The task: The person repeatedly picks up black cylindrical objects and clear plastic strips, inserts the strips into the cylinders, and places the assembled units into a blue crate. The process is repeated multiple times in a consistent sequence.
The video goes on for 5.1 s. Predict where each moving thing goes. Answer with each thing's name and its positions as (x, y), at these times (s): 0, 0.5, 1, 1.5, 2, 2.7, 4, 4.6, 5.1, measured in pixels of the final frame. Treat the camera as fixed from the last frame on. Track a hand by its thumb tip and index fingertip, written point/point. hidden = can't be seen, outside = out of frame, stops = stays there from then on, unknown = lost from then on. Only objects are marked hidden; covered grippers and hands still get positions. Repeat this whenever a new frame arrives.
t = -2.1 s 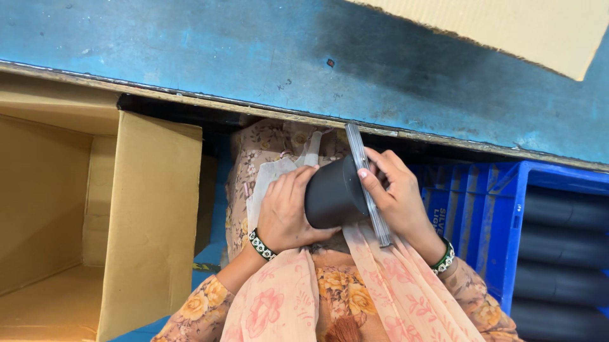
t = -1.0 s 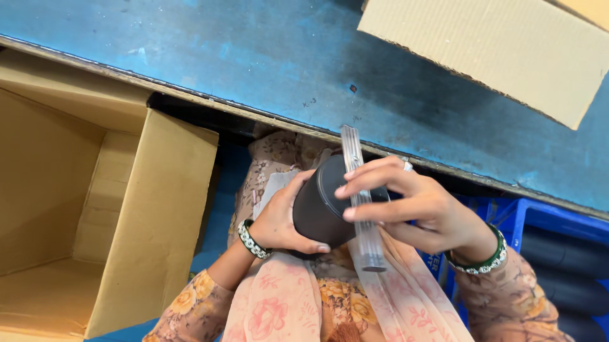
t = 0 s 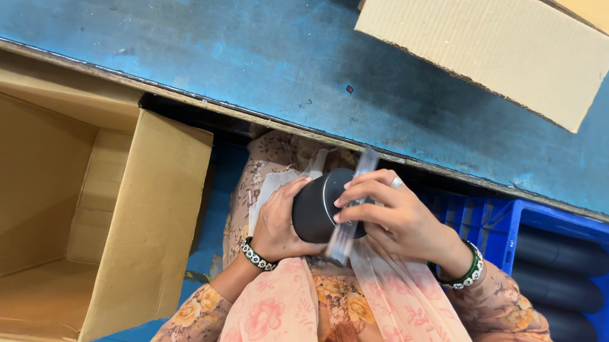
clear plastic strip with two pins: (353, 205) (362, 200) (348, 202) (349, 198) (337, 187) (354, 192) (368, 126) (394, 98) (397, 96)
black round lid with holes: (346, 201) (347, 198) (345, 197) (333, 194) (339, 192) (342, 194) (345, 214) (337, 207) (342, 208)
left hand: (328, 244)/(307, 178) (322, 231)/(302, 174) (325, 229)/(301, 172) (327, 237)/(300, 170) (328, 231)/(297, 169) (328, 235)/(303, 169) (329, 259)/(308, 182) (323, 256)/(301, 181) (325, 253)/(304, 181)
right hand: (366, 219)/(341, 215) (361, 202)/(361, 155) (363, 208)/(344, 189) (365, 206)/(356, 190) (360, 202)/(343, 180) (355, 210)/(354, 165) (384, 151)/(383, 125) (383, 123)/(388, 118) (344, 252)/(346, 208)

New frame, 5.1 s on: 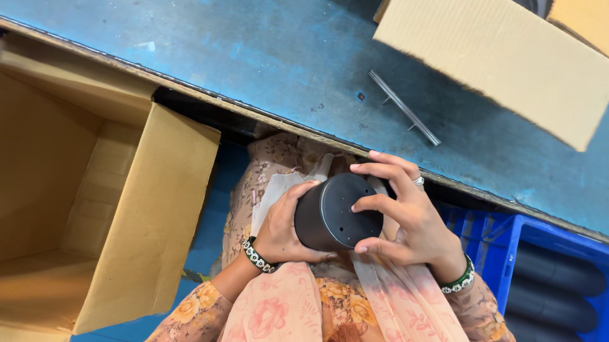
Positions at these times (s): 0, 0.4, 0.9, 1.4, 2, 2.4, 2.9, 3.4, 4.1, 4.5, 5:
black hollow cylinder: (324, 215) (322, 212) (335, 216) (335, 216) (333, 208) (328, 206) (320, 212) (324, 205) (413, 207) outside outside
black round lid with holes: (352, 210) (349, 208) (366, 213) (368, 209) (368, 200) (426, 157) outside hidden hidden hidden hidden
left hand: (330, 254)/(314, 182) (326, 252)/(313, 183) (337, 254)/(330, 184) (328, 256)/(331, 182) (328, 247)/(323, 175) (325, 244)/(320, 176) (321, 245)/(311, 181) (322, 240)/(312, 175) (406, 230)/(471, 215) (379, 223)/(388, 206) (329, 168)/(334, 171)
right hand: (352, 253)/(356, 210) (353, 256)/(356, 212) (368, 258)/(372, 216) (367, 247)/(373, 208) (367, 245)/(374, 203) (426, 201)/(429, 152) outside outside (435, 216)/(412, 217) outside outside

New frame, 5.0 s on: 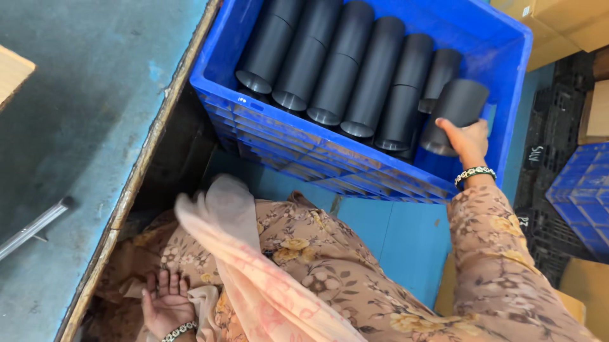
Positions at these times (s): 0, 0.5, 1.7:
black hollow cylinder: (454, 116) (434, 131) hidden
left hand: (142, 290)/(151, 274) (141, 290)/(147, 271) (144, 306)/(143, 294)
right hand: (437, 121)/(476, 122) (422, 134)/(454, 138) (50, 101)/(50, 94)

